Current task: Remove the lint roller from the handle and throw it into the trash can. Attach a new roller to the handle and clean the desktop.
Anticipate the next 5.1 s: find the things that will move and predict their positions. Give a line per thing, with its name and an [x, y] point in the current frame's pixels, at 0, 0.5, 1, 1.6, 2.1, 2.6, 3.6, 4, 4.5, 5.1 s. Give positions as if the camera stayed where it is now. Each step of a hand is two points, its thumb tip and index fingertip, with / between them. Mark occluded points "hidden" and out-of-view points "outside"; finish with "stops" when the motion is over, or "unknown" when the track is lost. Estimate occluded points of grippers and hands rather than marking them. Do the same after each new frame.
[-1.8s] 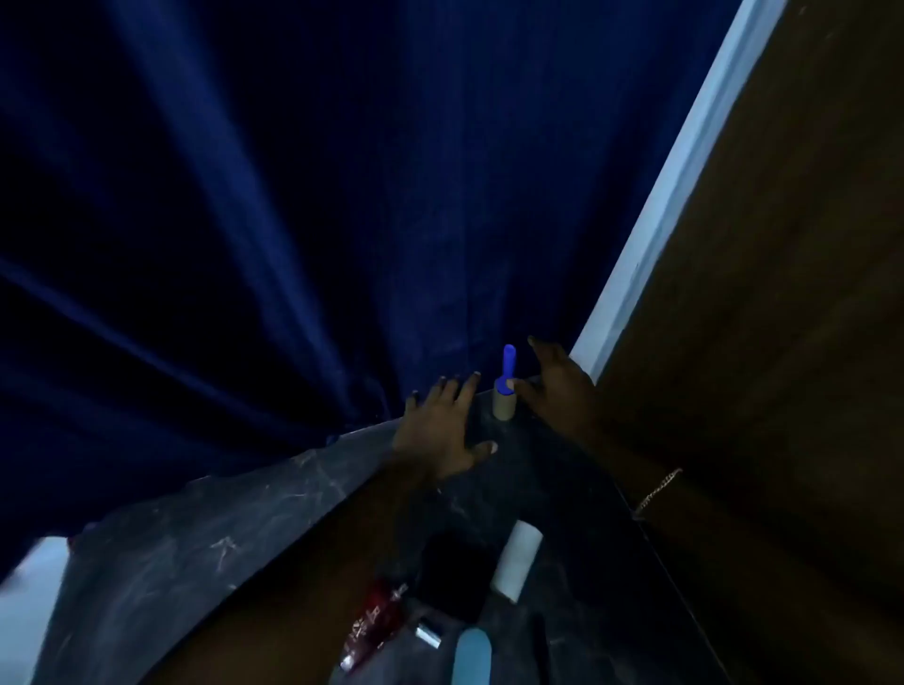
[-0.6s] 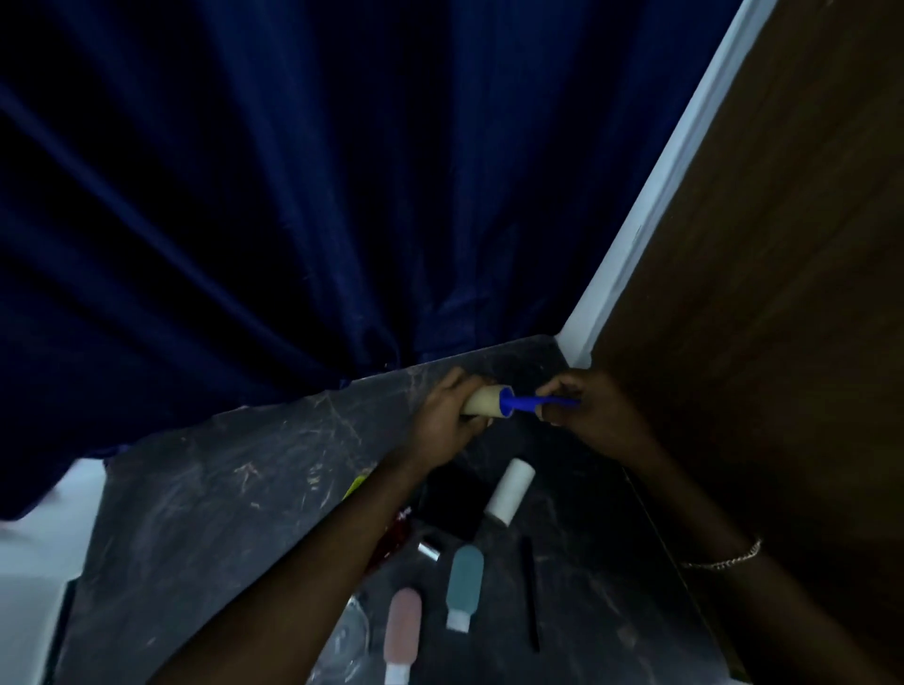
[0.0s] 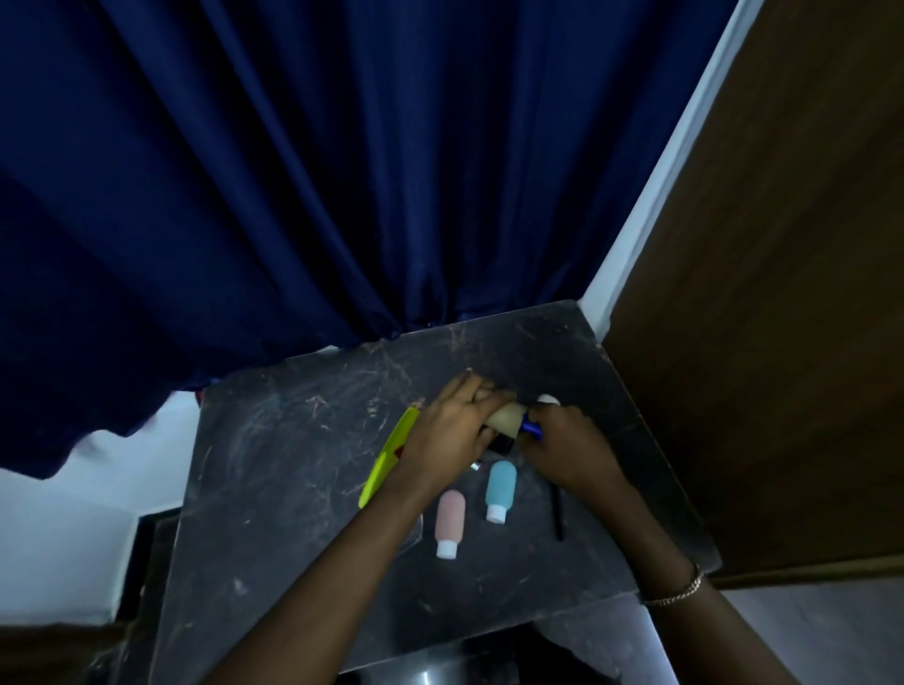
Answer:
blue lint roller handle: [528, 427] [493, 457] [372, 488] outside outside outside outside outside [264, 662] [473, 449]
brown cardboard roller core: [504, 418] [415, 430] [295, 502] outside outside outside outside outside outside hidden
left hand: [487, 433]/[510, 392] [399, 452]/[410, 407] [280, 544]/[266, 498] outside outside outside outside outside outside [448, 499]/[413, 446]
right hand: [523, 436]/[537, 440] [519, 483]/[520, 483] [406, 515]/[407, 531] outside outside outside outside outside outside [476, 477]/[476, 484]

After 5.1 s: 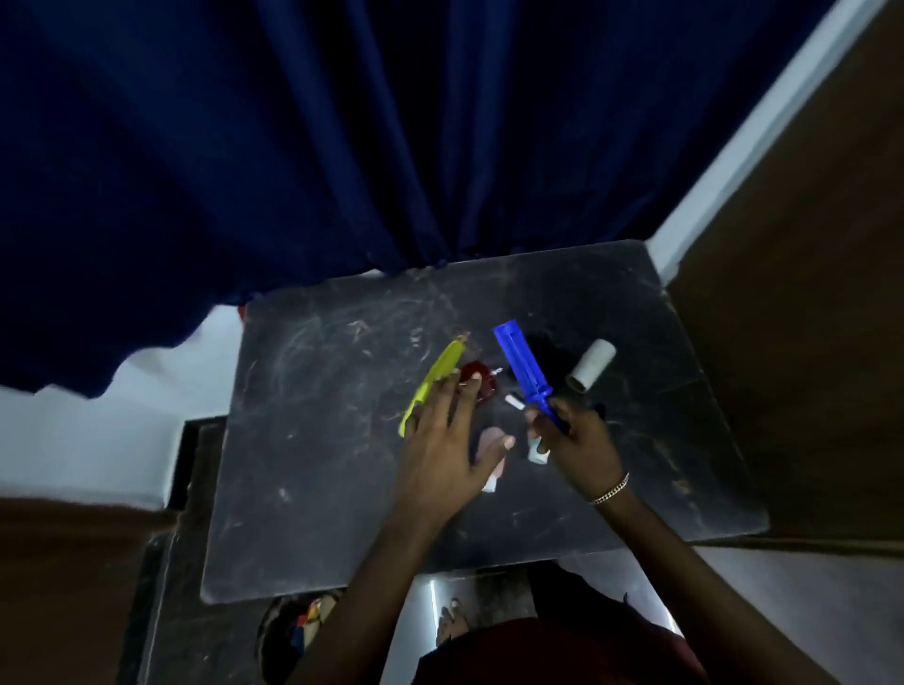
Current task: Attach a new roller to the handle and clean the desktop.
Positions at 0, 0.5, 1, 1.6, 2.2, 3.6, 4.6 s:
blue lint roller handle: [535, 387] [685, 358] [694, 355] [678, 368] [567, 427] [617, 360] [577, 316]
white lint roll: [592, 364] [592, 364] [604, 362] [579, 342] [477, 385] [592, 326] [546, 307]
left hand: [507, 434]/[472, 377] [631, 361]/[605, 332] [622, 369]/[605, 358] [594, 360]/[587, 322] [473, 416]/[491, 369] [537, 372]/[509, 316] [534, 319]/[494, 279]
right hand: [536, 415]/[534, 423] [674, 379]/[671, 384] [689, 377]/[684, 376] [677, 392]/[678, 399] [592, 443]/[580, 435] [620, 369]/[613, 387] [582, 316]/[588, 317]

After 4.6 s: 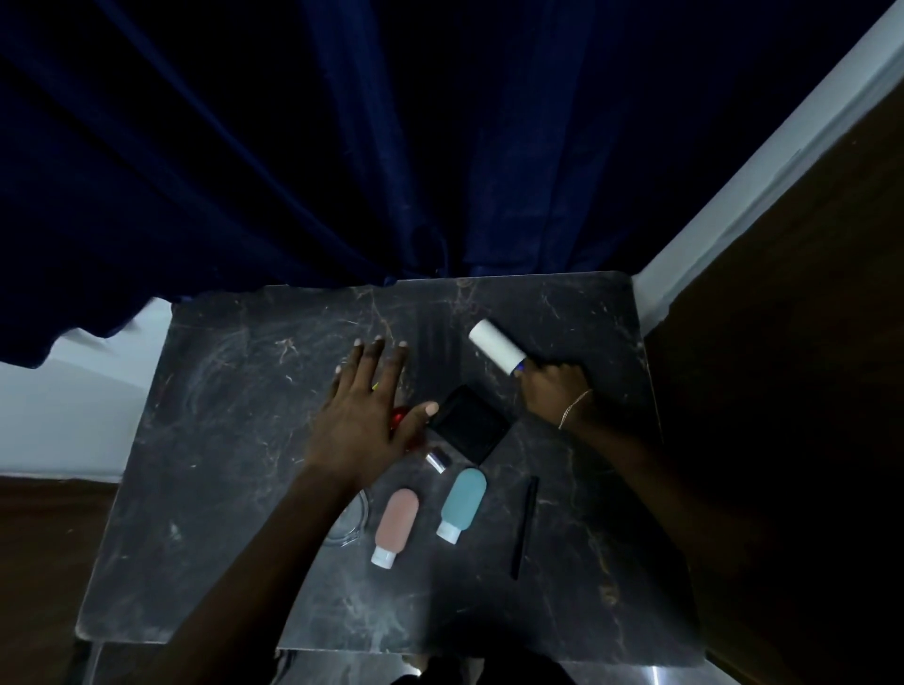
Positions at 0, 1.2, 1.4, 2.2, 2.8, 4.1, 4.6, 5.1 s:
blue lint roller handle: [520, 370] [529, 353] [588, 331] [493, 375] [606, 322] [548, 290] [580, 261] [570, 268]
white lint roll: [497, 346] [509, 326] [579, 302] [466, 355] [605, 294] [521, 305] [565, 288] [560, 296]
left hand: [429, 399]/[395, 338] [421, 416]/[385, 357] [424, 417]/[386, 355] [432, 421]/[393, 353] [432, 419]/[394, 352] [526, 324]/[524, 293] [568, 302]/[562, 280] [563, 305]/[555, 286]
right hand: [524, 373]/[536, 370] [531, 362]/[543, 370] [587, 343]/[598, 351] [504, 384]/[508, 384] [598, 340]/[615, 338] [553, 294]/[557, 290] [578, 258]/[588, 251] [567, 268]/[576, 262]

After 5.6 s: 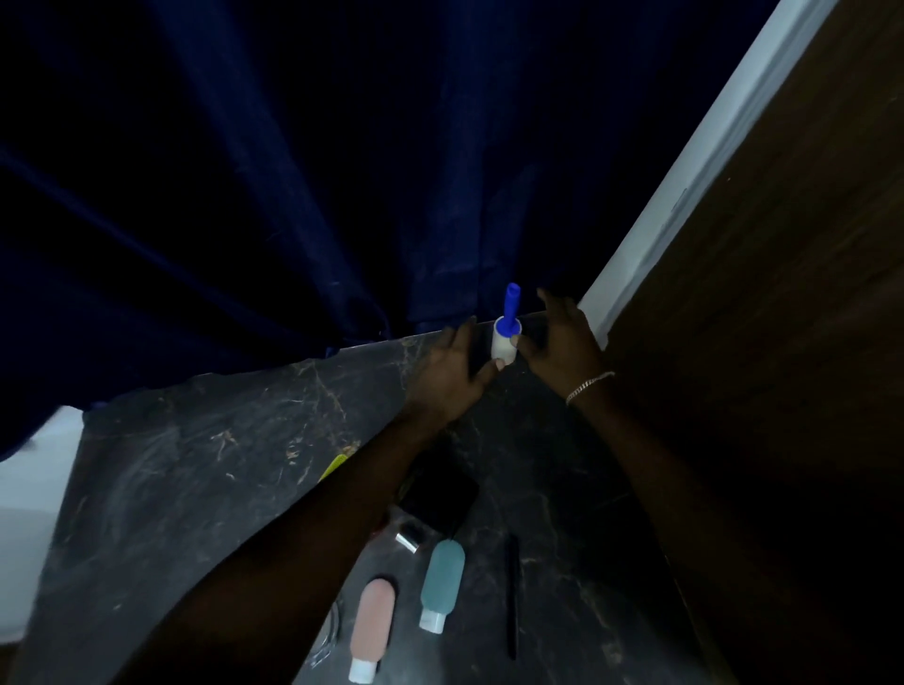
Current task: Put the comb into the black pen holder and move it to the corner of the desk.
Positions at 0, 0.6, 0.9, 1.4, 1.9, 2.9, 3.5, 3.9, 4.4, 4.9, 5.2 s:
black pen holder: [439, 493] [439, 493] [420, 487] [419, 482] [387, 566] [385, 640] [329, 633] [194, 606] [104, 542] [99, 445] [99, 430]
dark blue pen: [513, 595] [513, 595] [513, 595] [513, 595] [513, 595] [440, 522] [346, 576] [198, 555] [97, 505] [89, 425] [92, 412]
left hand: [500, 359]/[469, 320] [406, 483]/[367, 448] [409, 495]/[394, 487] [440, 499]/[417, 466] [423, 590]/[371, 532] [428, 681]/[363, 617] [366, 670]/[301, 607] [213, 644]/[163, 583] [101, 588]/[76, 525] [81, 483]/[63, 438] [86, 466]/[58, 415]
right hand: [515, 339]/[541, 292] [421, 491]/[447, 419] [411, 523]/[436, 448] [413, 535]/[430, 449] [516, 567]/[531, 565] [436, 527]/[455, 443] [333, 593]/[331, 542] [276, 595]/[246, 534] [88, 605]/[81, 520] [101, 475]/[101, 419] [110, 454]/[110, 399]

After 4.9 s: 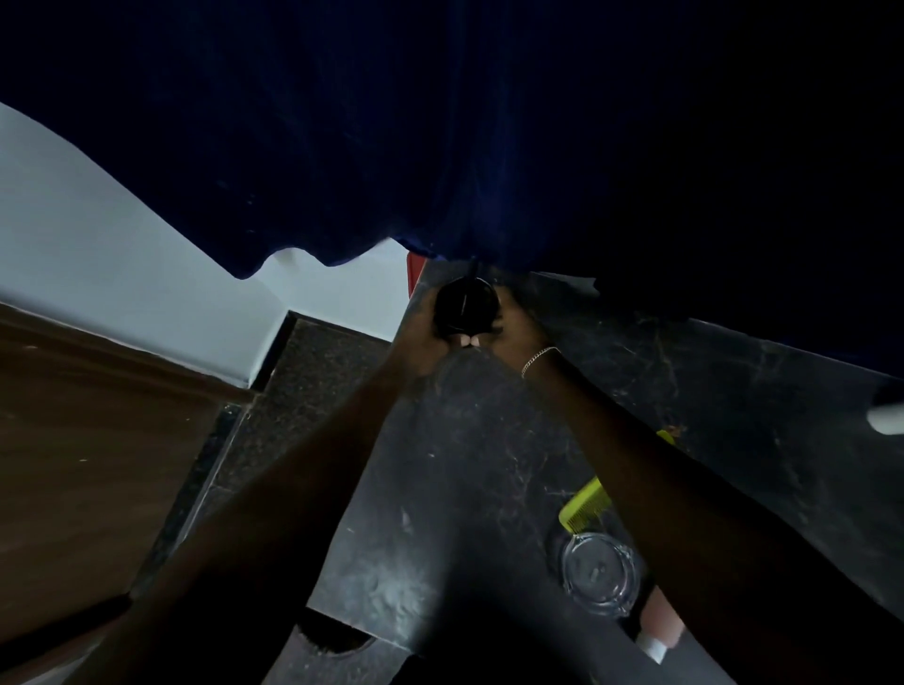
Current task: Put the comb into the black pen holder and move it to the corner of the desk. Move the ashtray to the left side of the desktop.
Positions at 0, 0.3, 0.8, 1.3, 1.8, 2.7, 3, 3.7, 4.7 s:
clear glass ashtray: [600, 572] [600, 572] [600, 572] [600, 572] [599, 572] [518, 509] [451, 436] [428, 372] [428, 375]
left hand: [458, 340]/[453, 289] [462, 325]/[458, 266] [467, 383]/[446, 325] [561, 560]/[542, 519] [577, 568]/[564, 573] [492, 517]/[493, 525] [424, 448]/[427, 448] [404, 386]/[402, 382] [544, 524]/[528, 467]
right hand: [472, 341]/[483, 286] [473, 321]/[486, 268] [493, 397]/[520, 334] [617, 589]/[624, 550] [629, 571]/[635, 565] [556, 513]/[545, 493] [485, 446]/[473, 435] [455, 378]/[452, 369] [585, 523]/[606, 484]

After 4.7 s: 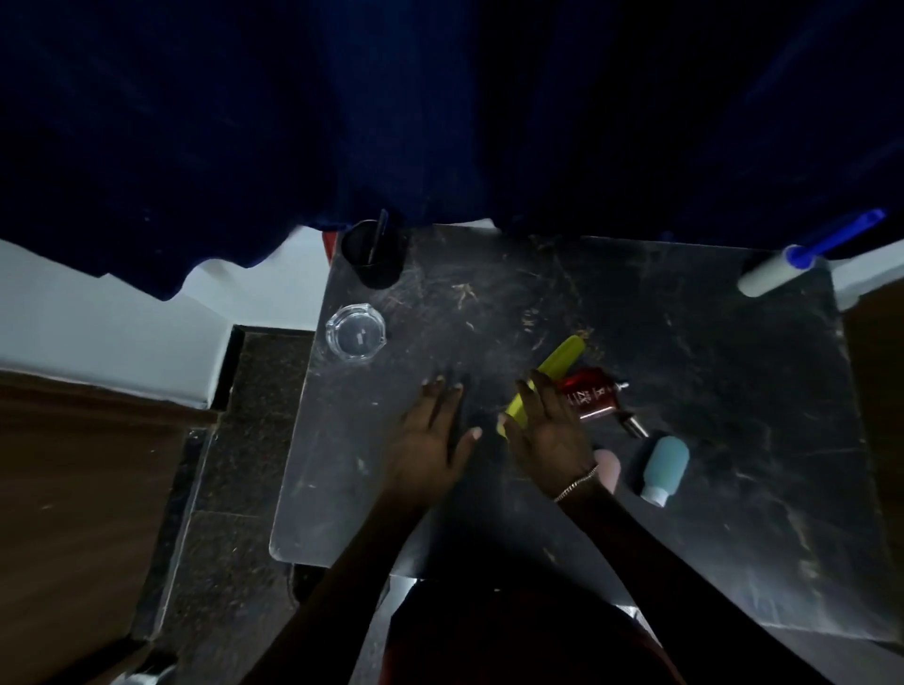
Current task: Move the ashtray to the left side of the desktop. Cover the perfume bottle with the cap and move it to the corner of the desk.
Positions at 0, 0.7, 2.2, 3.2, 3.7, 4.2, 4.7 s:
red perfume bottle: [589, 394] [604, 390] [682, 509] [685, 503] [545, 418] [466, 293] [452, 252]
silver perfume cap: [634, 425] [634, 425] [704, 419] [679, 433] [557, 370] [478, 265] [456, 230]
left hand: [473, 428]/[453, 386] [605, 426]/[598, 375] [747, 559]/[648, 460] [743, 545]/[665, 456] [594, 452]/[537, 384] [459, 338]/[447, 307] [457, 289]/[440, 258]
right hand: [508, 419]/[522, 383] [654, 428]/[675, 403] [724, 438]/[724, 409] [712, 447]/[699, 423] [551, 434]/[546, 412] [471, 305]/[473, 280] [455, 260]/[454, 232]

